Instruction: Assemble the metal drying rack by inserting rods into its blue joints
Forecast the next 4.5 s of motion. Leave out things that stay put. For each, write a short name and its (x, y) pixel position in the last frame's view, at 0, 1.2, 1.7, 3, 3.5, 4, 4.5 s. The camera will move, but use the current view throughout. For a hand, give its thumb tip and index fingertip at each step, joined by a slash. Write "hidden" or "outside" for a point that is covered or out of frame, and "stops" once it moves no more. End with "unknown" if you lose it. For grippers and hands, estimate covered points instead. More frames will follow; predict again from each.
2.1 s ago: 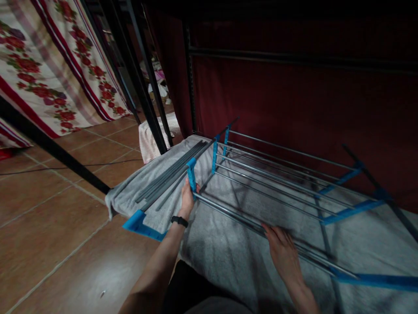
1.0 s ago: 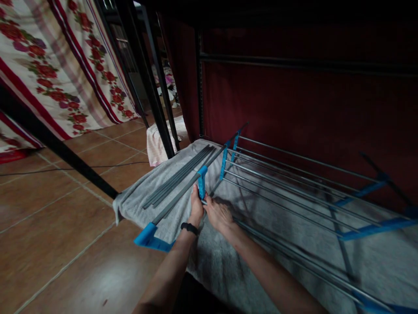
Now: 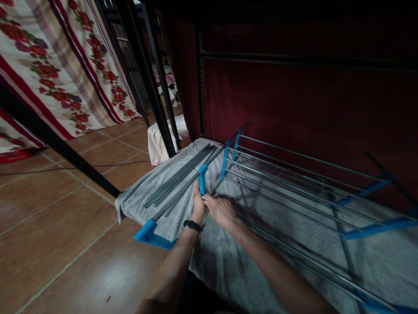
gray metal rod: (281, 245) (283, 243) (282, 244) (282, 245) (282, 245) (277, 239) (271, 235)
right hand: (206, 203)/(205, 199) (207, 201)/(206, 197) (207, 202)/(206, 197) (207, 202)/(206, 197) (211, 205)/(212, 196) (267, 238)/(268, 233) (270, 238)/(272, 240)

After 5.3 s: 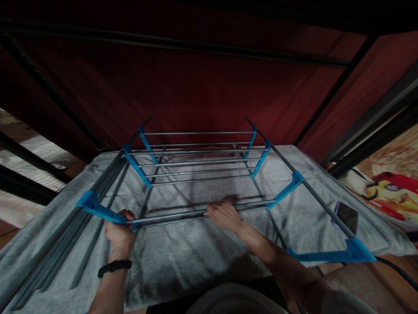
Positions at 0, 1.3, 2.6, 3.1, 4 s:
metal drying rack with blue joints: (201, 173) (207, 181) stops
left hand: (115, 215)/(123, 220) (114, 216)/(128, 221) (122, 224)/(131, 219) (124, 223)/(132, 225) (129, 231)/(126, 226)
right hand: (206, 214)/(210, 214) (225, 214)/(230, 212) (223, 214)/(227, 211) (223, 214)/(229, 213) (216, 243)/(208, 235)

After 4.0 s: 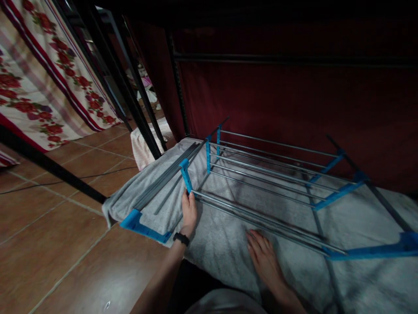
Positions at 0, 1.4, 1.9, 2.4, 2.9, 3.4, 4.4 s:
right hand: (252, 248)/(246, 236) (269, 227)/(267, 219) stops

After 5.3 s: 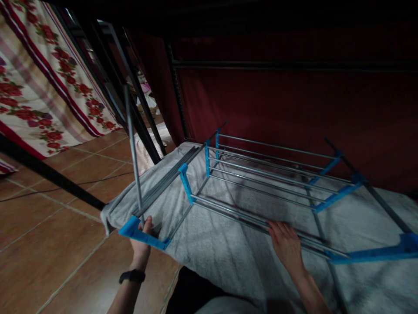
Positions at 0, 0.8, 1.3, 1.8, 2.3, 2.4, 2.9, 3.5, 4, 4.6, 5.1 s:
gray metal rod: (135, 166) (71, 274) (163, 218) (270, 239) (286, 269) (270, 254) (255, 242) (249, 241) stops
left hand: (151, 220)/(147, 229) (150, 260)/(148, 276) (167, 270)/(164, 283) (183, 262)/(182, 267) (198, 241)/(196, 246) (197, 236)/(196, 240) (197, 228)/(195, 230) (206, 229)/(209, 228) (216, 234)/(215, 231) stops
right hand: (269, 230)/(268, 224) (268, 230)/(267, 224) (269, 229)/(267, 224) (270, 232)/(266, 223) (269, 253)/(262, 244) (265, 254)/(259, 249) (270, 260)/(265, 249) (276, 250)/(272, 247) stops

